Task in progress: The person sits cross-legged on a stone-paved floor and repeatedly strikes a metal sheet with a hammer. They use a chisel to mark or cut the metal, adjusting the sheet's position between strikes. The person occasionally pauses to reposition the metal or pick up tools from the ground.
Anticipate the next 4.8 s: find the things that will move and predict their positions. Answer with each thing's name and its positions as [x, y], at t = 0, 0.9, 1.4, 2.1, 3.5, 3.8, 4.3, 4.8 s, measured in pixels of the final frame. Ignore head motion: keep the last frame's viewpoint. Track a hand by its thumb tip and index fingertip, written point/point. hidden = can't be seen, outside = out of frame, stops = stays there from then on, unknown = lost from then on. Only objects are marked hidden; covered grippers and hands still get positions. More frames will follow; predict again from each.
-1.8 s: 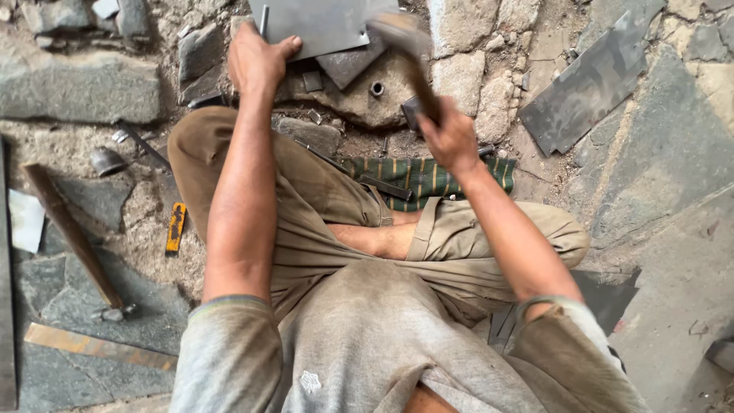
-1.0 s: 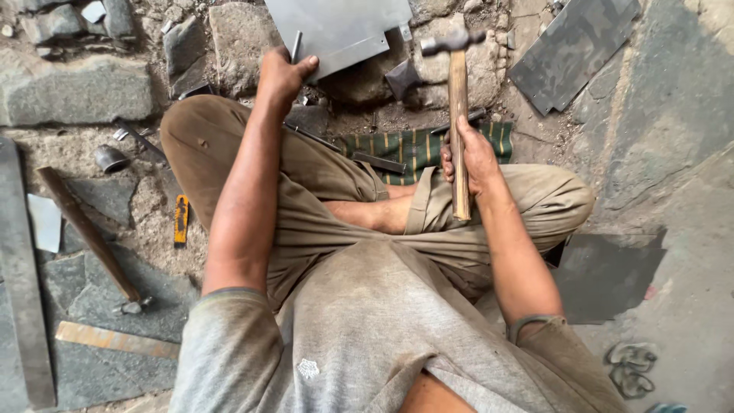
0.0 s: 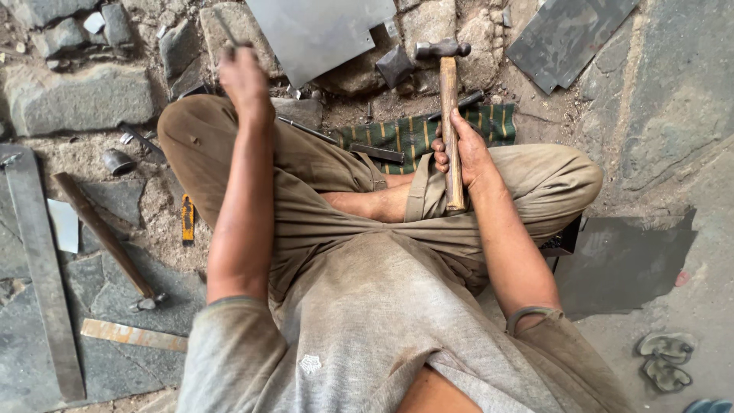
ball-peen hammer with light wooden handle: [450, 106] [444, 118] [520, 79] [463, 137] [454, 126] [600, 88] [482, 72] [459, 93]
notched grey metal sheet: [319, 29] [319, 29] [319, 29] [330, 46] [326, 35] stops
thin steel chisel: [228, 37] [326, 27] [339, 24] [279, 59] [327, 31] [353, 28] [357, 27] [274, 17]
left hand: [247, 42]/[248, 38] [323, 12]/[315, 3] [350, 15]/[343, 9] [295, 74]/[270, 63] [329, 18]/[322, 11] [361, 38]/[354, 26] [363, 38]/[355, 31] [292, 30]/[288, 21]
right hand: [457, 108]/[440, 129] [452, 140]/[438, 159] [508, 124]/[493, 125] [467, 153]/[452, 168] [454, 151]/[446, 165] [572, 152]/[563, 116] [476, 116]/[473, 106] [460, 135]/[456, 143]

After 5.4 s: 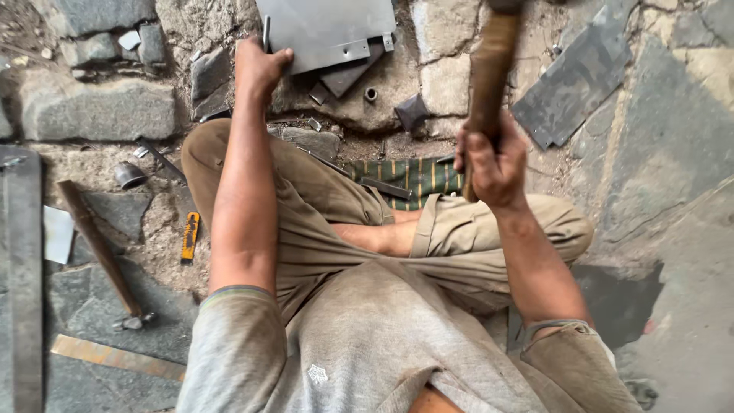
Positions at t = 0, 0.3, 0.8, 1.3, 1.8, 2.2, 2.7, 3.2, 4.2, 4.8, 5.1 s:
ball-peen hammer with light wooden handle: [491, 75] [480, 53] [379, 72] [454, 147] [453, 153] [457, 154] [473, 156] [461, 149] [467, 130] [466, 104] [534, 69]
notched grey metal sheet: [328, 28] [299, 10] [296, 3] [364, 67] [374, 85] [381, 86] [381, 86] [381, 86] [381, 86] [347, 45] [301, 32]
thin steel chisel: [266, 34] [274, 32] [273, 35] [312, 83] [310, 86] [268, 75] [329, 67] [362, 71] [364, 63] [278, 54] [286, 59]
left hand: [291, 48]/[280, 46] [304, 51]/[266, 44] [301, 46]/[263, 34] [329, 89]/[322, 90] [327, 98]/[320, 99] [292, 77]/[293, 72] [327, 57]/[321, 53] [375, 72]/[363, 70] [374, 73]/[365, 69] [316, 61]/[309, 62] [305, 62]/[287, 70]
right hand: [477, 135]/[468, 122] [422, 113]/[429, 103] [388, 98]/[398, 102] [459, 157]/[444, 176] [460, 158]/[445, 175] [463, 158]/[447, 177] [477, 184]/[461, 196] [464, 185]/[457, 193] [470, 171]/[466, 179] [464, 154]/[456, 159] [491, 137]/[481, 117]

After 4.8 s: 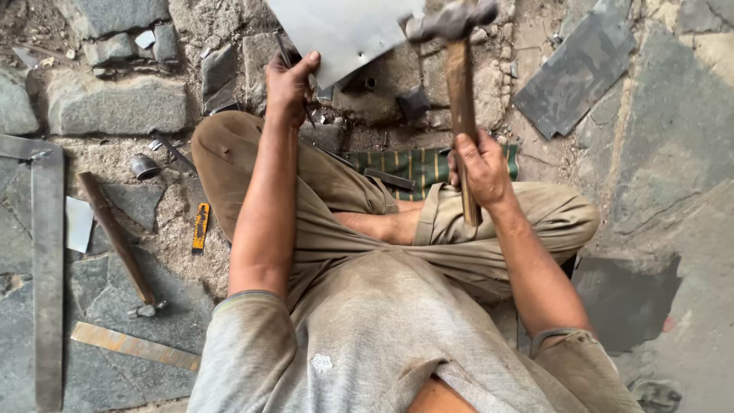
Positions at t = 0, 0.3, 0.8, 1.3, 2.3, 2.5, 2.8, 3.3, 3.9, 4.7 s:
ball-peen hammer with light wooden handle: [461, 92] [521, 47] [389, 66] [458, 124] [467, 146] [468, 147] [468, 147] [471, 152] [586, 134] [456, 108]
notched grey metal sheet: [342, 30] [302, 25] [295, 26] [326, 43] [339, 55] [338, 56] [335, 55] [332, 47] stops
thin steel chisel: [283, 53] [292, 60] [288, 53] [342, 81] [283, 65] [283, 63] [281, 59] [343, 61] [385, 59] [373, 55]
left hand: [319, 58]/[313, 61] [309, 62]/[293, 71] [306, 57]/[292, 68] [357, 82]/[359, 89] [306, 58]/[299, 62] [307, 59]/[298, 62] [304, 57]/[290, 60] [341, 50]/[335, 44] [388, 72]/[382, 62] [384, 63]/[380, 58]
right hand: [460, 140]/[453, 147] [481, 114]/[472, 98] [394, 102]/[403, 100] [462, 142]/[452, 161] [473, 151]/[458, 168] [474, 150]/[459, 167] [473, 151]/[458, 168] [474, 169]/[461, 184] [559, 178]/[545, 161] [464, 143]/[461, 152]

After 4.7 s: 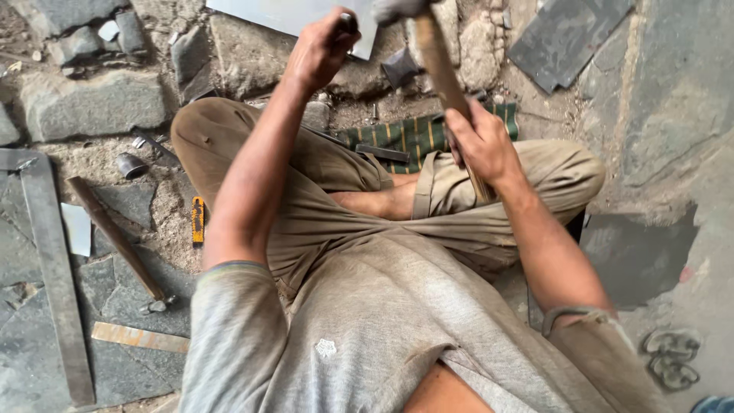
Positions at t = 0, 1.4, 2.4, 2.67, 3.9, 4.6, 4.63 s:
ball-peen hammer with light wooden handle: [442, 75] [415, 38] [464, 113] [463, 112] [466, 116] [583, 83] [634, 102]
notched grey metal sheet: [292, 16] outside [336, 6] [348, 22] [367, 31] stops
thin steel chisel: [346, 23] [278, 16] [276, 39] [303, 55] [322, 31] [367, 34] [368, 35]
left hand: [360, 30]/[355, 25] [301, 20]/[261, 28] [300, 45]/[292, 48] [324, 64]/[318, 62] [315, 18]/[301, 1] [372, 46]/[359, 38] [373, 47]/[360, 40]
right hand: [452, 114]/[452, 123] [410, 73]/[418, 71] [473, 120]/[455, 140] [472, 116]/[454, 137] [473, 136]/[459, 157] [570, 138]/[543, 124] [595, 143]/[567, 121]

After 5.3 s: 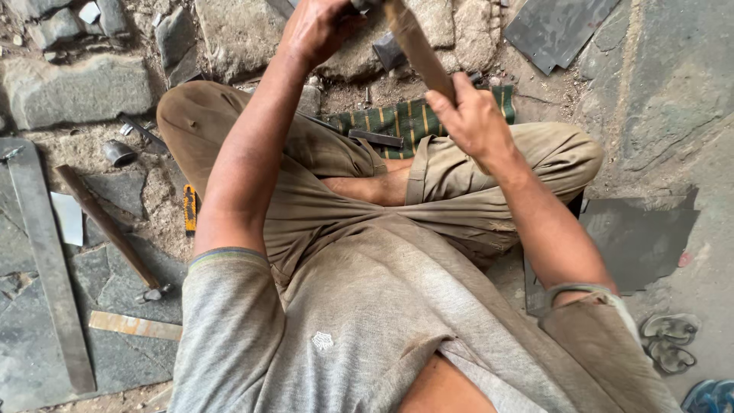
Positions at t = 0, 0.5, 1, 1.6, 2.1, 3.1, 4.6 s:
ball-peen hammer with light wooden handle: [420, 55] [412, 57] outside outside [329, 25] [429, 61] [381, 59]
thin steel chisel: [358, 7] hidden hidden hidden outside outside outside
left hand: [359, 14]/[357, 10] outside outside outside outside outside outside
right hand: [437, 95]/[445, 100] [430, 97]/[431, 105] [446, 86]/[442, 79] [396, 72]/[404, 63] [380, 79]/[397, 82] [449, 81]/[441, 94] [417, 87]/[416, 114]

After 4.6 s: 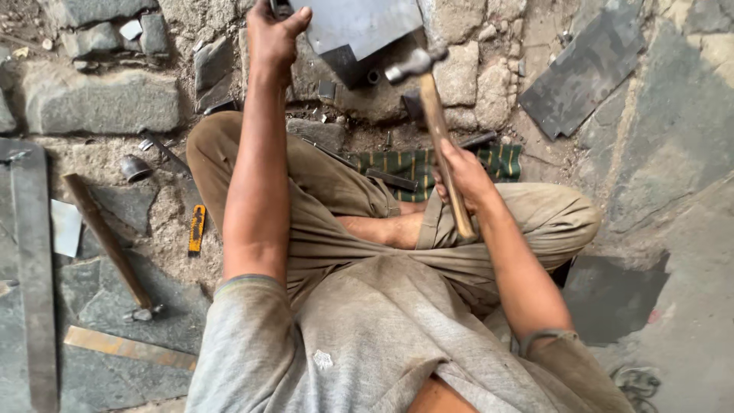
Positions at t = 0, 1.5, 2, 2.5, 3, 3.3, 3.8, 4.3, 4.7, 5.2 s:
ball-peen hammer with light wooden handle: [436, 124] [487, 176] [487, 176] [487, 176] [487, 176] [472, 204] [501, 163] stops
notched grey metal sheet: [358, 21] hidden hidden [416, 35] [410, 38] [392, 40] [391, 46] [390, 57] [391, 60] [397, 65]
thin steel chisel: [275, 11] hidden hidden [320, 56] [322, 59] [314, 73] [309, 50] [321, 58] [323, 61] [309, 50]
dark square steel block: [350, 67] [379, 58] [390, 61] [393, 61] [411, 58] [424, 63] [424, 63] hidden hidden hidden
right hand: [442, 141]/[436, 163] [369, 53]/[392, 5] [415, 54]/[435, 14] [386, 90]/[383, 37] [396, 103]/[426, 64] [417, 145]/[423, 114] [439, 103]/[439, 105] [423, 81]/[423, 86] [422, 87]/[422, 91] [446, 108]/[448, 106]

